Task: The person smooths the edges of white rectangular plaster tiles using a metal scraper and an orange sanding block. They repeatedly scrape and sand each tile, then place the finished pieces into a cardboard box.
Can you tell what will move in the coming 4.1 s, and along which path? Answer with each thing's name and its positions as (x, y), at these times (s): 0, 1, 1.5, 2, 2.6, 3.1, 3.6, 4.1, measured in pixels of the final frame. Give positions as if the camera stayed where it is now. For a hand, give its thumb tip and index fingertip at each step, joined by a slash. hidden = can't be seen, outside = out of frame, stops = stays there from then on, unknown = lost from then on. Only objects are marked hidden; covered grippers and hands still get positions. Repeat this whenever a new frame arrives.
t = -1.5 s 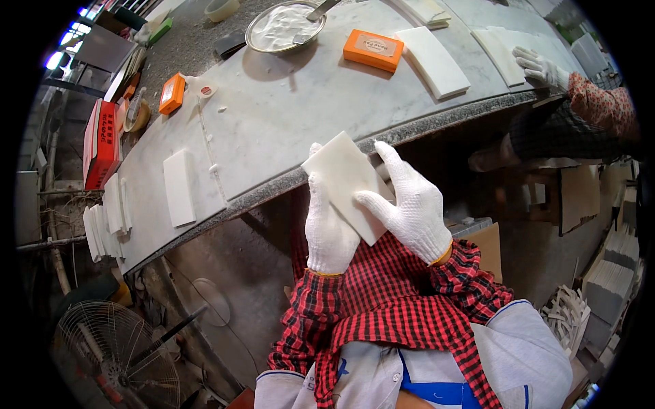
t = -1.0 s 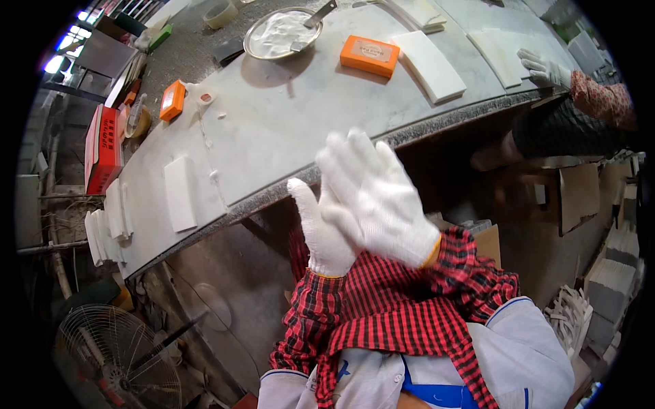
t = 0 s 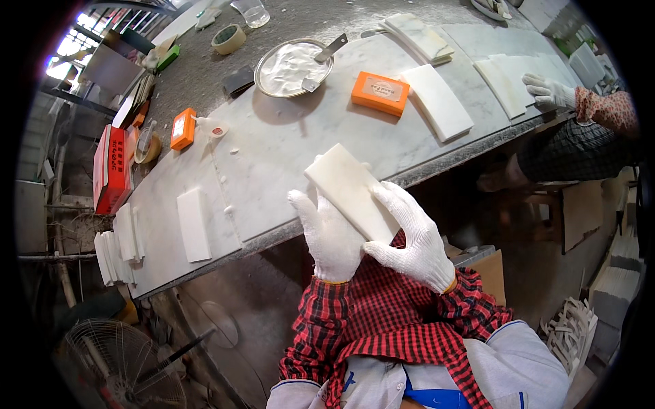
white rectangular tile: (351, 192) (381, 190) (404, 187) (451, 100) (439, 92) stops
white rectangular tile: (193, 225) (193, 225) (193, 225) (193, 225) (193, 225) (193, 225) (200, 224) (311, 221)
left hand: (286, 195)/(341, 157) (328, 225)/(313, 170) (307, 224)/(288, 187) (231, 249)/(203, 234) (219, 249)/(186, 247) (208, 248)/(176, 244) (220, 240)/(177, 235) (281, 241)/(260, 213)
right hand: (370, 247)/(380, 188) (439, 206)/(371, 200) (449, 227)/(399, 196) (455, 144)/(474, 104) (445, 130)/(457, 91) (441, 134)/(456, 89) (464, 140)/(482, 107) (365, 205)/(357, 174)

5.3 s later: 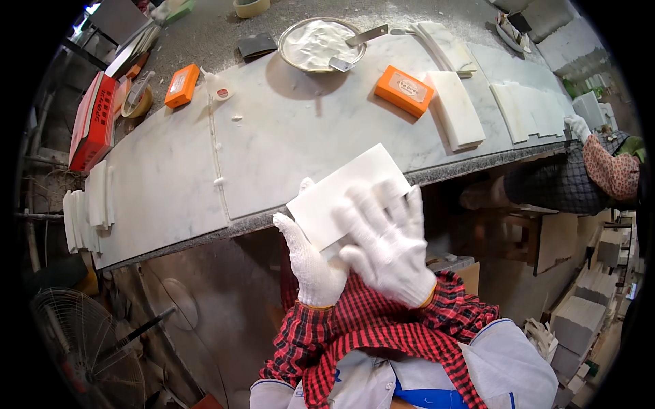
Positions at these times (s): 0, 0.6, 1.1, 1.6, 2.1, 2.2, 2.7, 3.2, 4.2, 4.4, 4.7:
white rectangular tile: (346, 194) (333, 194) (357, 187) (368, 206) (373, 197) (376, 197) (451, 167) (480, 106) (455, 95) stops
left hand: (274, 216)/(310, 181) (278, 214)/(303, 182) (320, 221)/(325, 193) (342, 210)/(341, 187) (350, 202)/(353, 182) (355, 203)/(356, 182) (290, 170)/(301, 146) (277, 164)/(274, 146) (280, 154)/(279, 142) stops
right hand: (342, 250)/(347, 205) (367, 227)/(375, 182) (380, 189)/(397, 148) (390, 165)/(376, 149) (405, 213)/(410, 178) (391, 231)/(408, 180) (497, 178)/(429, 158) (474, 150)/(487, 117) (442, 128)/(462, 103) (436, 132)/(458, 105) (424, 119)/(441, 90)

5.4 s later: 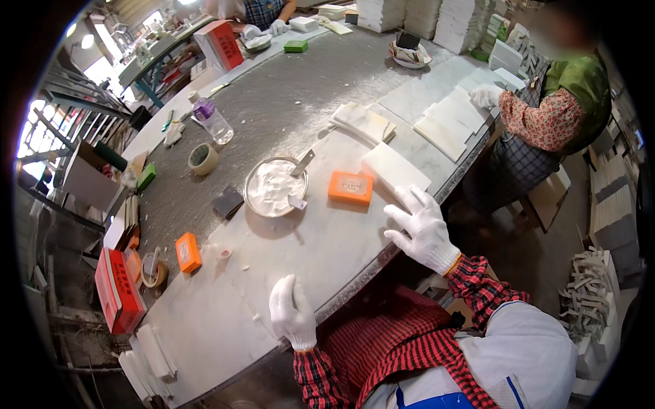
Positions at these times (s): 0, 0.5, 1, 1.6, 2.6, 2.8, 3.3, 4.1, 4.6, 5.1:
white rectangular tile: (396, 171) (396, 171) (396, 171) (396, 171) (396, 171) (396, 171) (396, 171) (385, 166) (395, 157) (314, 241)
left hand: (296, 286)/(292, 279) (310, 301)/(298, 286) (313, 298)/(298, 286) (304, 307)/(296, 286) outside outside (285, 401)/(293, 388) (318, 303)/(321, 288) (382, 269)/(357, 234) (284, 256)/(298, 252)
right hand: (390, 233)/(391, 209) (391, 199)/(396, 158) (377, 170)/(384, 136) (398, 218)/(418, 196) outside outside (376, 368)/(390, 356) (384, 187)/(387, 154) (388, 145)/(405, 123) (366, 196)/(358, 198)

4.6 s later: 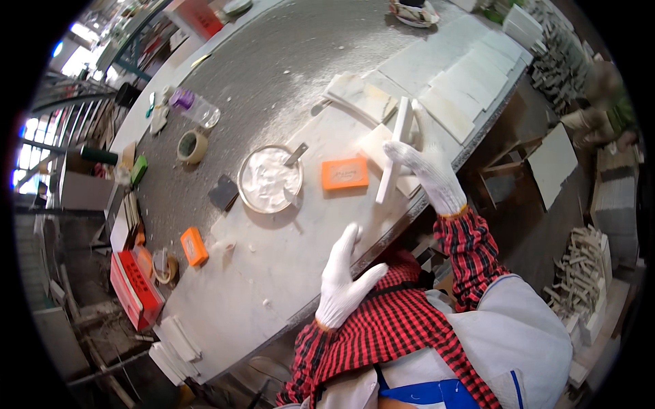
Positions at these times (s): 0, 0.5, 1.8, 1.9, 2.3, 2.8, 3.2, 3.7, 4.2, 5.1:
white rectangular tile: (394, 150) (311, 236) (321, 221) (320, 220) (316, 215) (314, 214) (314, 214) (315, 214) (317, 215) (309, 238)
flat metal scraper blade: (293, 198) (293, 198) (287, 184) (289, 185) (296, 184) (294, 194) (293, 193) (292, 189) (290, 198) (307, 173)
left hand: (377, 265)/(353, 228) (284, 254)/(298, 244) (288, 223)/(304, 224) (287, 222)/(303, 222) (283, 220)/(301, 219) (284, 218)/(300, 215) (284, 217)/(300, 216) (284, 217)/(300, 214) (286, 218)/(298, 215) (277, 243)/(292, 240)
right hand: (386, 144)/(407, 107) (362, 195)/(354, 190) (307, 171)/(303, 167) (306, 173)/(303, 169) (312, 174)/(308, 172) (310, 183)/(304, 180) (309, 185)/(302, 181) (309, 181)/(301, 176) (304, 183)/(298, 180) (318, 167)/(310, 155)

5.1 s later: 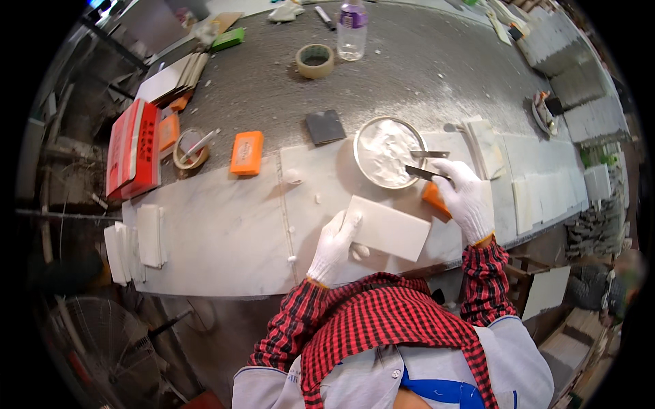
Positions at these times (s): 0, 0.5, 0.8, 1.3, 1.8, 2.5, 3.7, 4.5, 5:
white rectangular tile: (387, 228) (324, 256) (308, 266) (353, 252) (365, 253) (369, 251) (372, 250) (371, 251) (354, 257)
small translucent glue bottle: (293, 176) (298, 174) (300, 173) (361, 220) (369, 240) (370, 234) (371, 230) (370, 229) (310, 174)
left hand: (355, 213)/(363, 217) (288, 251)/(302, 250) (273, 257)/(289, 256) (320, 245)/(331, 243) (336, 243)/(343, 241) (341, 238)/(348, 236) (343, 239)/(350, 238) (342, 238)/(350, 241) (322, 247)/(335, 250)
right hand: (440, 178)/(440, 163) (343, 197)/(344, 168) (306, 183)/(309, 162) (366, 228)/(367, 214) (374, 245)/(374, 237) (376, 239)/(376, 234) (378, 233)/(376, 230) (375, 231)/(374, 229) (312, 182)/(314, 166)

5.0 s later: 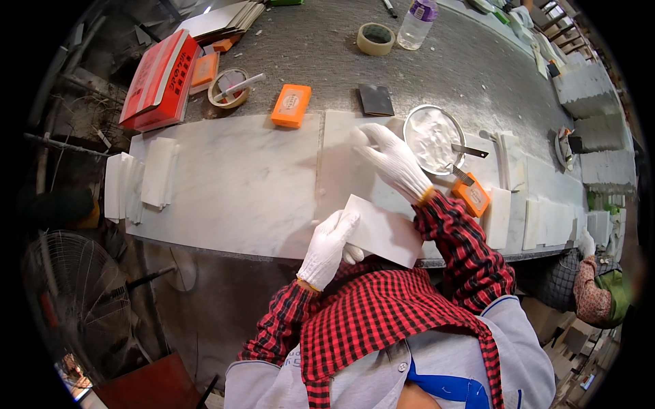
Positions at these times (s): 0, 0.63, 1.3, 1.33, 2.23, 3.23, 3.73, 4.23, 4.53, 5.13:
white rectangular tile: (382, 231) (395, 237) (436, 211) (436, 209) (434, 225) (445, 213) (445, 209) (445, 205) (446, 201) (468, 187)
flat metal scraper blade: (462, 176) (457, 174) (452, 172) (451, 170) (450, 176) (456, 144) (465, 161) (456, 163) (455, 162) (500, 124)
small translucent glue bottle: (357, 138) (344, 131) stops
left hand: (353, 214)/(362, 221) (366, 219)/(374, 228) (413, 188)/(415, 196) (413, 186)/(415, 194) (411, 203)/(413, 213) (424, 188)/(426, 200) (424, 184)/(426, 196) (423, 179)/(426, 192) (421, 172)/(428, 184) (441, 171)/(448, 179)
right hand: (357, 147)/(359, 134) (422, 171)/(427, 142) (460, 175)/(454, 167) (461, 173)/(454, 166) (457, 186)/(462, 174) (469, 153)/(472, 148) (472, 167)/(473, 162) (470, 165)/(461, 164) (475, 168)/(468, 160) (518, 142)/(508, 134)

